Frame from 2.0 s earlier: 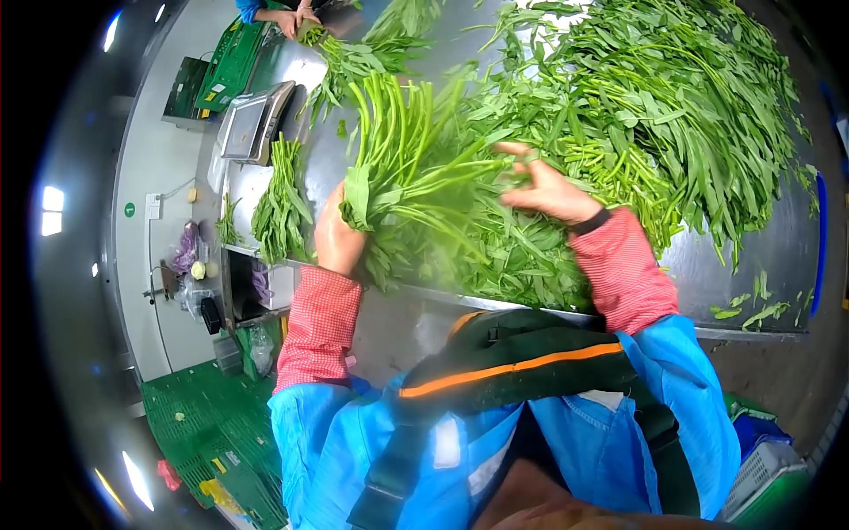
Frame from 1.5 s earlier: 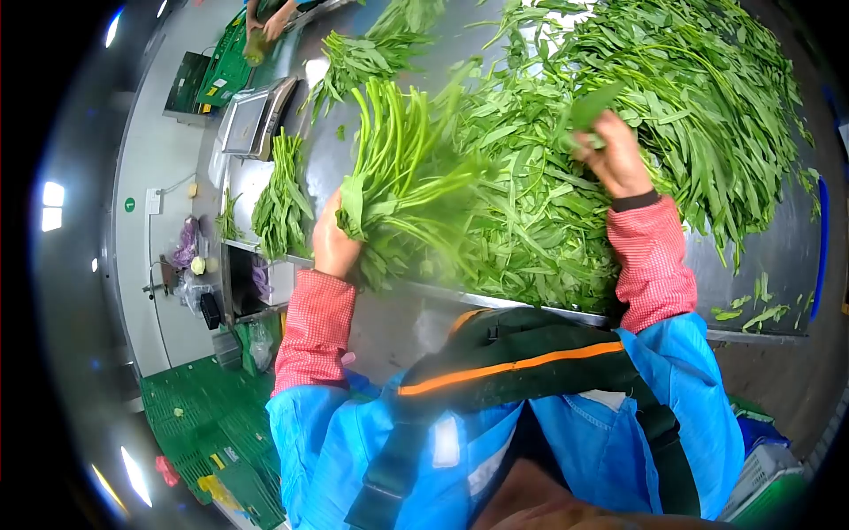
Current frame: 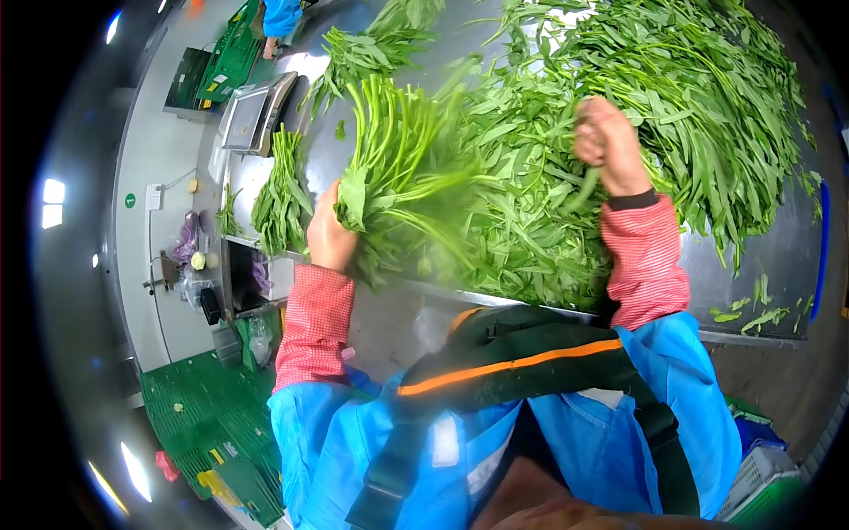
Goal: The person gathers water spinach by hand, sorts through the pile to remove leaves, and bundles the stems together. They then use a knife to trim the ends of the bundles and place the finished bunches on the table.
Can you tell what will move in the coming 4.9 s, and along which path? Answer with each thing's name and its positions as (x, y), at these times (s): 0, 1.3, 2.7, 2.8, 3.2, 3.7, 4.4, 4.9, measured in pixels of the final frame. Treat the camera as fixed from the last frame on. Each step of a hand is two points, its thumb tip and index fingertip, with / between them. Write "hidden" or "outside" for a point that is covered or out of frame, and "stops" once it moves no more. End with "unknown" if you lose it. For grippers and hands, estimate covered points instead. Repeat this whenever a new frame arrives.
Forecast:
bunch of water spinach: (390, 183) (418, 173) (428, 174) (425, 175) (428, 184) (438, 195) (412, 186) (400, 181)
left hand: (358, 204)/(346, 179) (351, 191)/(367, 155) (375, 175)/(395, 146) (374, 178)/(393, 148) (373, 183)/(396, 156) (375, 197)/(407, 164) (363, 207)/(362, 172) (363, 219)/(370, 191)
right hand: (590, 106)/(579, 112) (540, 107)/(541, 89) (487, 137)/(482, 129) (494, 154)/(488, 132) (503, 122)/(523, 97) (539, 118)/(537, 109) (626, 93)/(617, 83) (498, 154)/(504, 116)

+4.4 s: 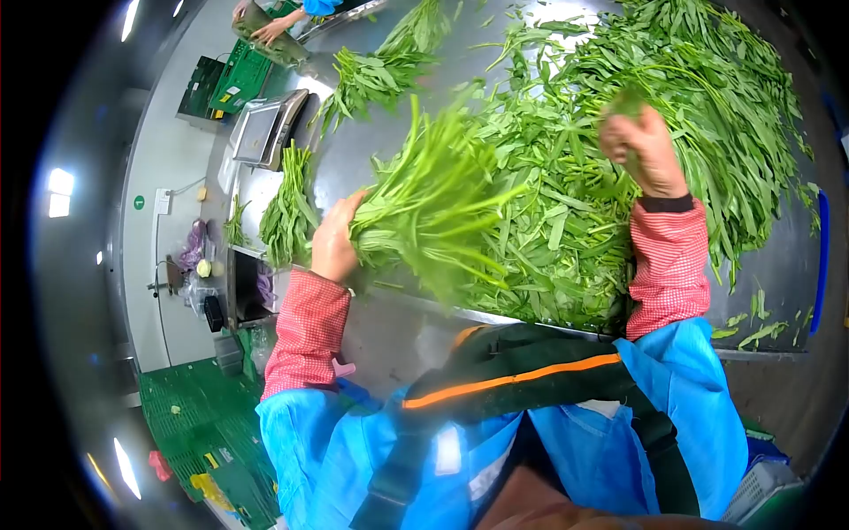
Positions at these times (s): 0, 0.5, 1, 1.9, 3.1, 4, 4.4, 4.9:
bunch of water spinach: (414, 205) (404, 201) (403, 213) (399, 218) (381, 218) (407, 214) (395, 194) (419, 189)
left hand: (368, 223)/(368, 191) (368, 235)/(375, 209) (388, 256)/(392, 232) (383, 257)/(389, 233) (372, 252)/(385, 229) (402, 250)/(402, 220) (340, 228)/(341, 186) (379, 211)/(363, 171)
right hand: (612, 116)/(605, 107) (494, 177)/(501, 140) (461, 192)/(467, 179) (531, 143)/(538, 122) (481, 226)/(485, 188) (554, 141)/(549, 143) (517, 195)/(518, 194) (474, 193)/(474, 182)

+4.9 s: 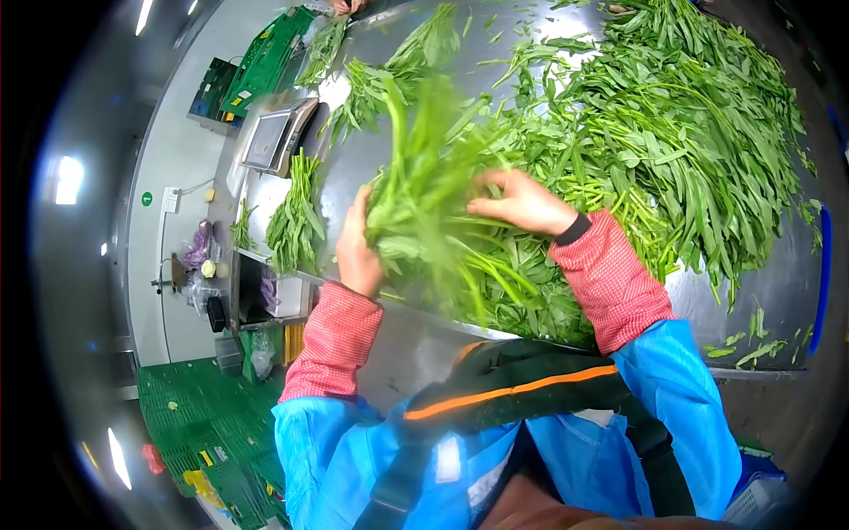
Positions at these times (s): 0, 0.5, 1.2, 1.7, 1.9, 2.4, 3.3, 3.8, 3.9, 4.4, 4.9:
bunch of water spinach: (422, 205) (417, 218) (377, 217) (384, 249) (402, 252) (391, 250) (372, 244) (377, 243) (375, 239) (370, 225) (483, 244)
left hand: (382, 225)/(368, 186) (386, 236)/(376, 205) (374, 244)/(370, 221) (382, 269)/(390, 263) (408, 284)/(414, 247) (381, 279)/(392, 267) (353, 272)/(380, 253) (362, 268)/(386, 261) (358, 262)/(384, 256) (355, 255)/(374, 240) (445, 278)/(457, 226)
right hand: (475, 211)/(475, 200) (561, 123)/(546, 121) (639, 123)/(610, 128) (487, 206)/(492, 194) (443, 214)/(445, 171) (566, 156)/(541, 137) (489, 222)/(480, 206) (494, 202)/(495, 215) (493, 234)/(502, 243) (492, 272)/(510, 246) (560, 155)/(508, 152)

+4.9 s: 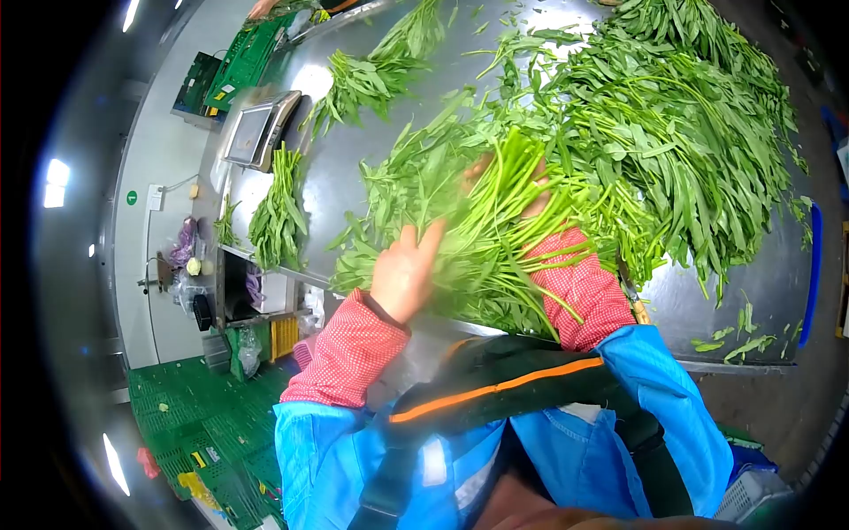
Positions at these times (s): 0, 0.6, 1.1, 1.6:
bunch of water spinach: (464, 238) (494, 230) (529, 201) (502, 202)
left hand: (427, 274)/(438, 221) (464, 290)/(457, 220) (528, 311)/(511, 238) (499, 239)/(450, 181)
right hand: (545, 147)/(490, 144) (531, 146)/(500, 157) (548, 159)/(519, 144) (523, 135)/(489, 148)

